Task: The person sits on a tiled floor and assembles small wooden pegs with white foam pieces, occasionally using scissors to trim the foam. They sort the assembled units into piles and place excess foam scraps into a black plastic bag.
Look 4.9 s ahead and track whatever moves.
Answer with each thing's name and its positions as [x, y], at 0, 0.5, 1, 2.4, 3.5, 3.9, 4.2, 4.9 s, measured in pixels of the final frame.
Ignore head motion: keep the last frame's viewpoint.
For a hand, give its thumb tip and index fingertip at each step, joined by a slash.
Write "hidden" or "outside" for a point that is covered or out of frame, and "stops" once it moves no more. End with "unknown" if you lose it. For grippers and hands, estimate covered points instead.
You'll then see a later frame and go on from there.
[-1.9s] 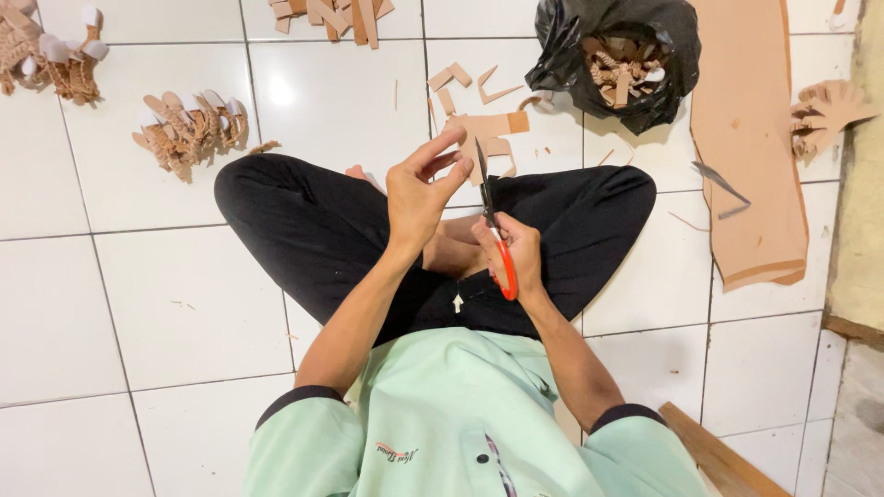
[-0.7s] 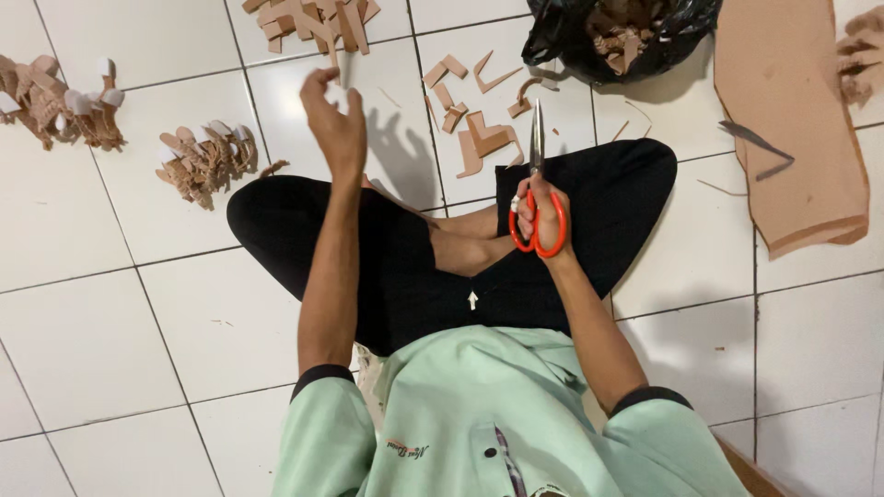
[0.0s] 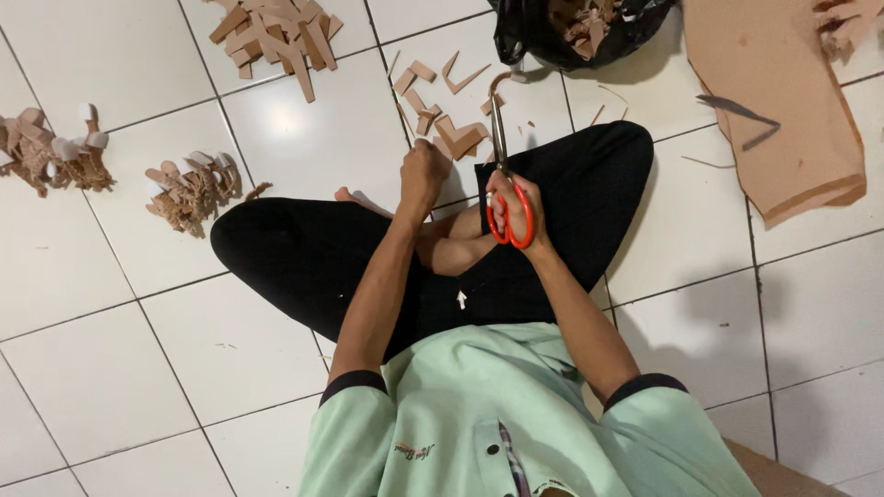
red-handled scissors: [503, 174] [498, 178] [473, 210] [484, 203] [467, 213] [479, 203] [496, 194] [523, 185]
wide tan foam piece: [460, 137] [451, 131] [437, 55] stops
angular tan foam offcut: [441, 153] [439, 150] [406, 122] [413, 155] [407, 148] [423, 171] [354, 118] hidden
left hand: [440, 158]/[428, 147] [439, 155]/[429, 147] [413, 144]/[403, 117] [412, 150]/[406, 132] [427, 162]/[413, 130] [438, 177]/[432, 147] [358, 127]/[351, 105] [441, 160]/[443, 146]
right hand: [497, 175]/[491, 193] [487, 180]/[486, 198] [460, 215]/[460, 222] [472, 212]/[474, 224] [454, 221]/[458, 228] [472, 215]/[474, 226] [491, 202]/[482, 209] [523, 185]/[505, 201]

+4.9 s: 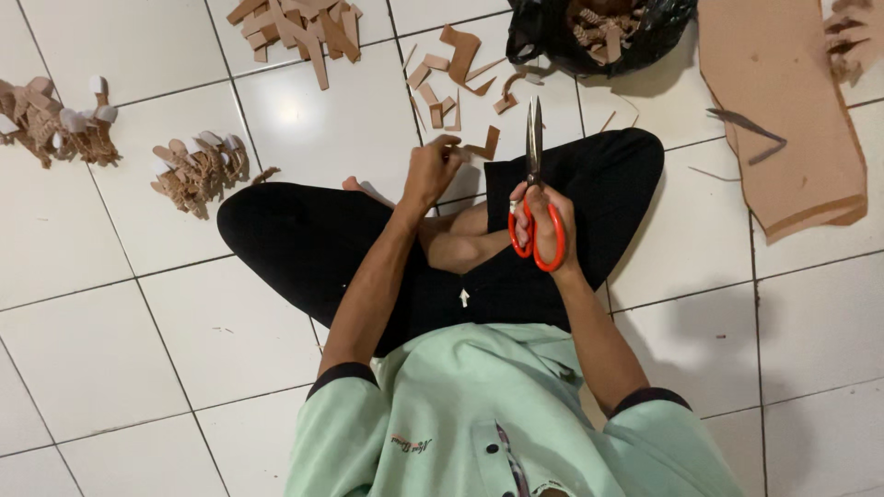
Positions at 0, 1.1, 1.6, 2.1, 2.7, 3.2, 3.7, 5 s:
red-handled scissors: [535, 185] [464, 51] [491, 86] [504, 131] [488, 133] [473, 132] stops
wide tan foam piece: [460, 51] hidden [448, 75] [448, 141] [412, 147] [420, 143] [422, 144] [427, 145]
left hand: [451, 157]/[453, 144] [557, 452]/[591, 445] [431, 113]/[422, 110] [439, 149]/[441, 136] [415, 150]/[408, 136] [420, 151]/[414, 142] stops
right hand: [535, 184]/[515, 200] [463, 66]/[473, 48] [468, 102]/[483, 86] [475, 149]/[486, 142] [474, 158]/[492, 132] [473, 153]/[487, 143] [458, 199]/[471, 231] [479, 193]/[461, 238]

